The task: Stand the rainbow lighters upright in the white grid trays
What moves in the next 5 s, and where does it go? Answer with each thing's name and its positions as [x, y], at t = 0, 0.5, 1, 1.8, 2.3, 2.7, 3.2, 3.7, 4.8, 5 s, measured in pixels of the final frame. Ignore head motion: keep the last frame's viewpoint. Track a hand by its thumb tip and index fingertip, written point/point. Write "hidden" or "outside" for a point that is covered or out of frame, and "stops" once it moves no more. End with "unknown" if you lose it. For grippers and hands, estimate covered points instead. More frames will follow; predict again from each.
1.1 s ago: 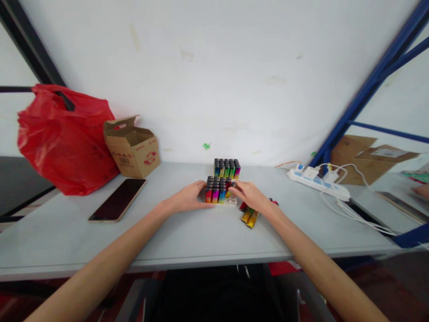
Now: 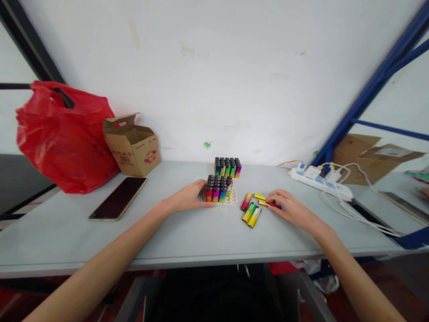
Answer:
red and gold lighter: [269, 204] [263, 178] [248, 186] [237, 190] [232, 192] stops
yellow and silver lighter: [261, 197] [261, 197] [261, 197] [261, 197] [261, 197] [261, 194] [261, 192] [259, 178] [250, 184] [248, 186]
right hand: [268, 206]/[265, 205] [268, 178]/[263, 179] [242, 171]/[242, 180] unknown

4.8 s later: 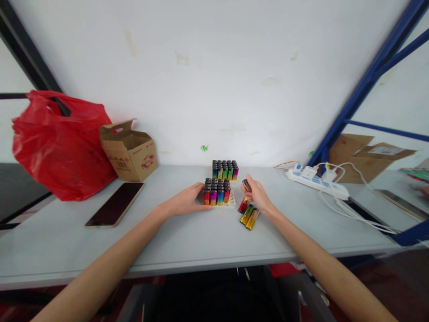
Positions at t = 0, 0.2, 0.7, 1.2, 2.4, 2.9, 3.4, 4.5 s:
yellow and silver lighter: [247, 186] [245, 188] [245, 186] [229, 197] stops
red and gold lighter: [243, 206] [243, 206] [243, 206] [243, 206] [242, 209] [246, 192] [245, 183] [245, 183]
yellow and silver lighter: [252, 220] [252, 220] [252, 220] [252, 220] hidden [258, 201] stops
green and yellow lighter: [247, 215] [247, 215] [247, 215] [247, 215] hidden [252, 199] stops
right hand: [244, 175]/[245, 192] [242, 177]/[243, 195] [244, 176]/[237, 188] [231, 191]/[233, 196] [236, 212]/[234, 195] [246, 188]/[240, 183] [240, 190]/[240, 181] [242, 175]/[243, 187]

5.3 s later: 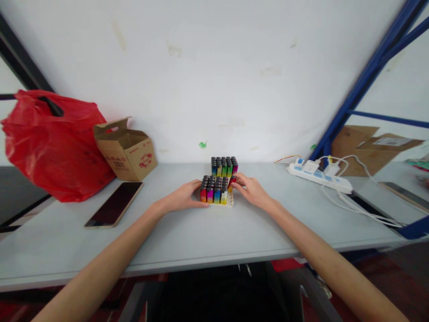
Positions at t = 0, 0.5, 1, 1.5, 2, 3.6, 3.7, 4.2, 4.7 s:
yellow and silver lighter: [259, 197] [259, 197] [264, 193] [251, 179] [247, 181] [231, 188] stops
green and yellow lighter: [249, 196] [249, 196] [249, 196] [249, 196] [249, 196] [249, 185] [249, 178] [250, 181] [243, 185]
right hand: [232, 184]/[228, 179] [248, 177]/[247, 177] [258, 186]/[259, 181] [245, 173]/[243, 178] [239, 178]/[253, 188] [249, 186]/[246, 177] [247, 181]/[243, 179] [240, 177]/[250, 189] [239, 178]/[241, 187]

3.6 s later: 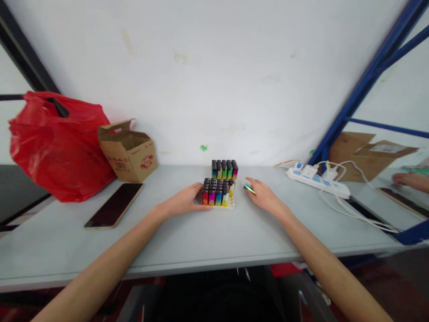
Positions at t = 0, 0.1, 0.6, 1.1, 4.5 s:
white grid tray of lighters: [218, 196] [217, 196] [217, 195] [217, 195] [226, 184]
green and yellow lighter: [249, 189] [249, 181] [250, 184] [244, 188] [238, 181]
left hand: [213, 208]/[211, 191] [213, 208]/[210, 192] [212, 208]/[209, 193] [212, 208]/[211, 191] [222, 194]/[217, 187]
right hand: [249, 189]/[245, 180] [247, 185]/[243, 182] [241, 180]/[250, 193] [240, 181]/[241, 190] unknown

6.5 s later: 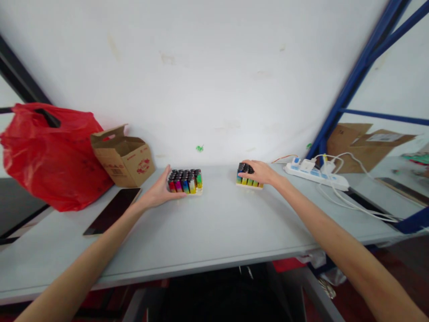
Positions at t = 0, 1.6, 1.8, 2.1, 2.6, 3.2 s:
white grid tray of lighters: [249, 177] hidden hidden [225, 186] stops
bunch of rainbow lighters: hidden hidden [236, 182] [237, 187] [243, 182] [251, 180]
blue and yellow lighter: hidden hidden hidden hidden [249, 193] [271, 247]
right hand: [238, 174]/[241, 164] [240, 162]/[239, 168] [232, 166]/[227, 169] [227, 175]/[224, 179] [240, 169]/[238, 176] [249, 167]/[251, 178]

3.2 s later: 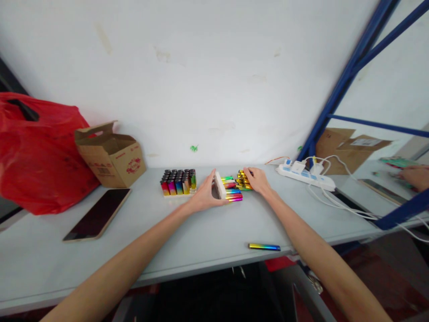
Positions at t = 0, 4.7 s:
blue and yellow lighter: [264, 247] [373, 266]
right hand: [244, 168]/[245, 179] [366, 275]/[363, 250]

